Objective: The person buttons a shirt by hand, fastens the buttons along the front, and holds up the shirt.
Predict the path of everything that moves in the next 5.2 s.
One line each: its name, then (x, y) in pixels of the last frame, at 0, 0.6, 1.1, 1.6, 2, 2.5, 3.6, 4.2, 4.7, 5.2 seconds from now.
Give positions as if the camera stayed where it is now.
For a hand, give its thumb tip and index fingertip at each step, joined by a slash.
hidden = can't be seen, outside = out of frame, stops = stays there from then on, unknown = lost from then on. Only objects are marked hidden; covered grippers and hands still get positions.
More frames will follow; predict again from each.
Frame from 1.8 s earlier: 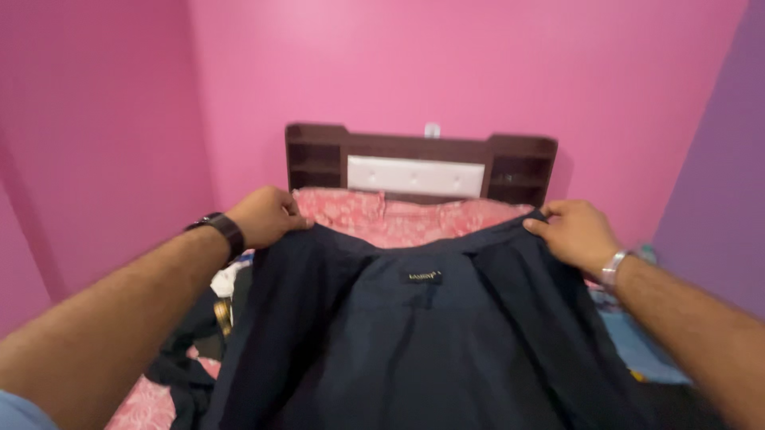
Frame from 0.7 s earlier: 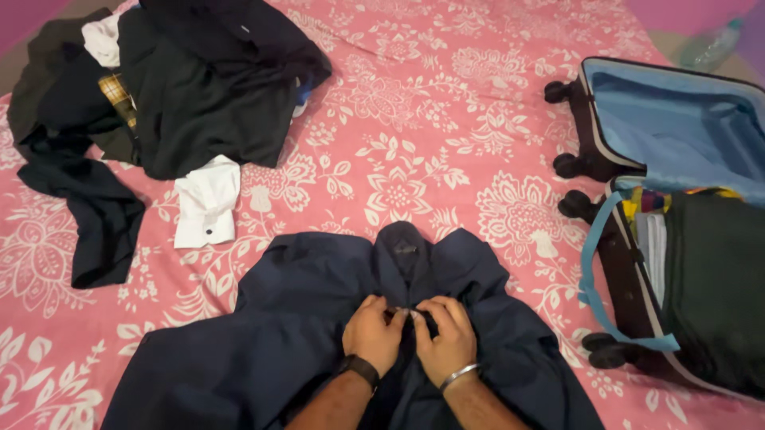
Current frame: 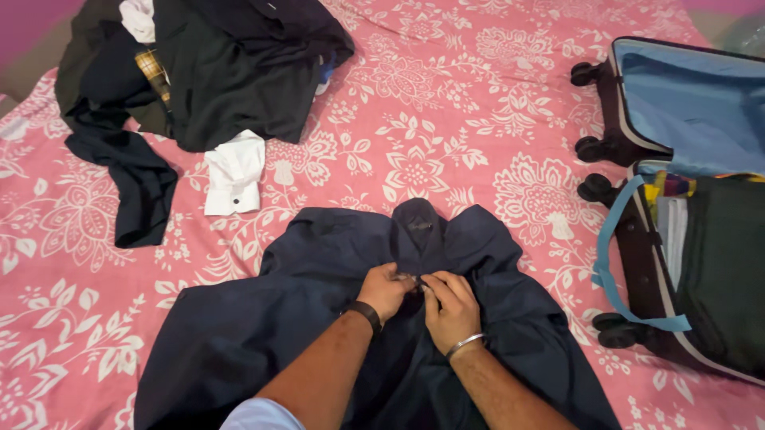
left hand: (414, 279)/(412, 278) (415, 276)/(412, 279) (424, 281)/(414, 284) (424, 274)/(417, 277) (426, 272)/(415, 278) (423, 276)/(417, 277) (425, 276)/(421, 276) (425, 278)/(426, 270) stops
right hand: (428, 287)/(426, 276) (433, 282)/(434, 275) (430, 281)/(433, 277) (445, 272)/(450, 265) (436, 277)/(444, 269) (429, 279)/(428, 271) (443, 269)/(444, 267) (428, 277)/(428, 270) (423, 282)/(423, 272) (430, 273)/(435, 266)

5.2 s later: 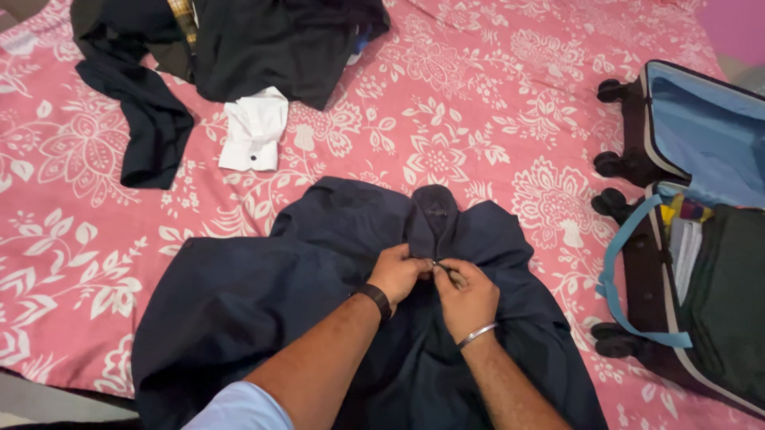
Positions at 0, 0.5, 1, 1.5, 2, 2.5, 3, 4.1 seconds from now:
navy blue button-up shirt: (382, 320) (386, 323) (388, 320) (387, 316) (386, 314) (390, 317) (389, 318) (406, 375)
left hand: (427, 261)/(432, 259) (427, 258)/(429, 260) (428, 256)/(429, 256) (425, 264)/(425, 257) (428, 254)/(427, 248) (423, 258)/(421, 246) (428, 265)/(413, 249) (376, 396)/(378, 360)
right hand: (438, 268)/(444, 262) (439, 270)/(440, 260) (434, 273)/(435, 260) (435, 269)/(439, 263) (432, 265)/(437, 260) (435, 263)/(440, 258) (440, 265)/(440, 263) (504, 370)/(499, 340)

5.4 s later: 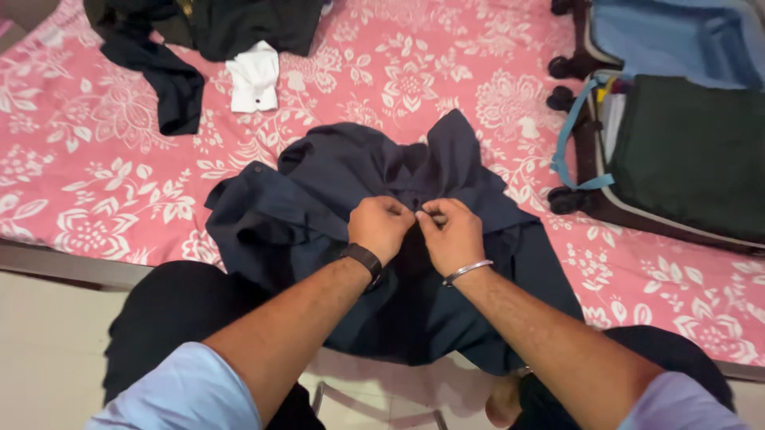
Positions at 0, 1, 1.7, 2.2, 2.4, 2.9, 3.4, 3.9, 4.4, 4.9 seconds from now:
left hand: (409, 213)/(404, 213) (407, 218)/(406, 212) (409, 213)/(412, 213) (411, 213)/(412, 214) (412, 214)/(410, 213) (407, 215)/(406, 207) (411, 216)/(410, 197) (409, 214)/(408, 203) (406, 213)/(405, 201) (407, 211)/(404, 198)

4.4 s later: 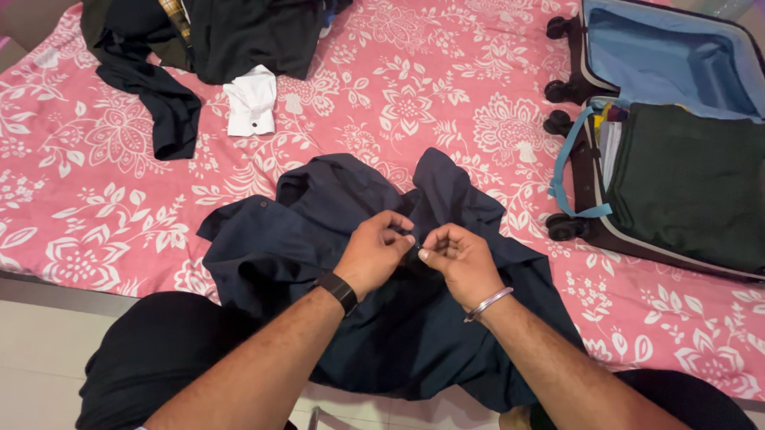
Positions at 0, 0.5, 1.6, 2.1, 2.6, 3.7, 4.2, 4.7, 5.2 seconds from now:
left hand: (411, 242)/(410, 230) (412, 241)/(410, 228) (414, 241)/(414, 232) (418, 237)/(417, 234) (415, 239)/(412, 230) (416, 248)/(408, 226) (396, 287)/(396, 262) (392, 298)/(395, 295) (389, 281)/(389, 281)
right hand: (421, 253)/(427, 246) (424, 250)/(428, 244) (424, 252)/(428, 243) (423, 249)/(429, 238) (425, 247)/(431, 241) (445, 239)/(451, 234) (441, 270)/(443, 246) (429, 290)/(436, 283) (434, 283)/(439, 273)

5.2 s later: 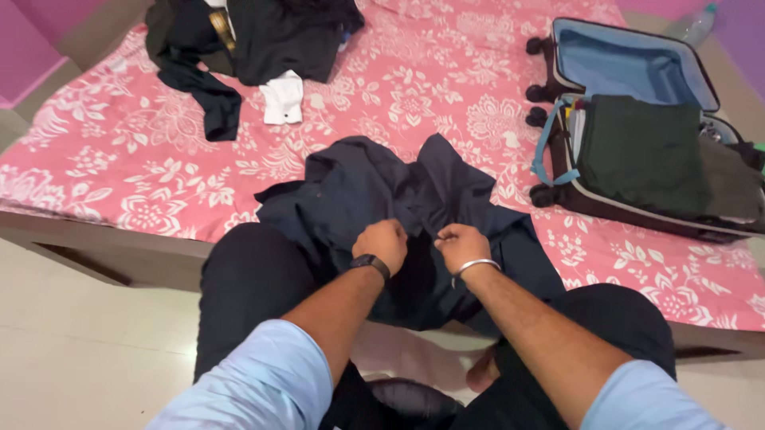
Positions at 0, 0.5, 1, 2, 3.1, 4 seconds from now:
navy blue button-up shirt: (406, 236) (411, 251) (410, 241) (404, 241) stops
left hand: (401, 236)/(400, 237) (403, 238)/(406, 235) (405, 249)/(410, 245) (412, 247)/(412, 241) (410, 237)/(411, 240) (405, 245)/(404, 237)
right hand: (437, 242)/(441, 235) (441, 250)/(441, 240) (462, 253)/(454, 244) (421, 251)/(424, 236) (422, 242)/(428, 239) (416, 248)/(426, 243)

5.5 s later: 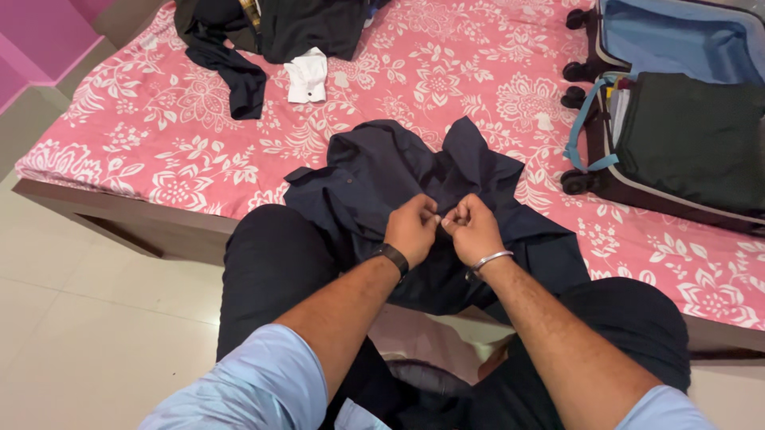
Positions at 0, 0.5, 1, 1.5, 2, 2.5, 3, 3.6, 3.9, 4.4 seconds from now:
navy blue button-up shirt: (430, 221) (432, 217) (437, 228) (430, 222) (434, 215) (426, 231) (433, 238) (475, 154) (595, 3) outside
left hand: (435, 218)/(432, 210) (438, 218)/(433, 208) (432, 210)/(433, 203) (414, 258)/(410, 249) (427, 225)/(422, 227) (425, 190)/(422, 179) (443, 179)/(413, 159) outside outside unknown
right hand: (443, 220)/(461, 219) (442, 225)/(445, 213) (492, 174)/(496, 169) (471, 239)/(468, 225) (487, 224)/(483, 217) (452, 212)/(458, 189) (462, 186)/(484, 153) outside unknown

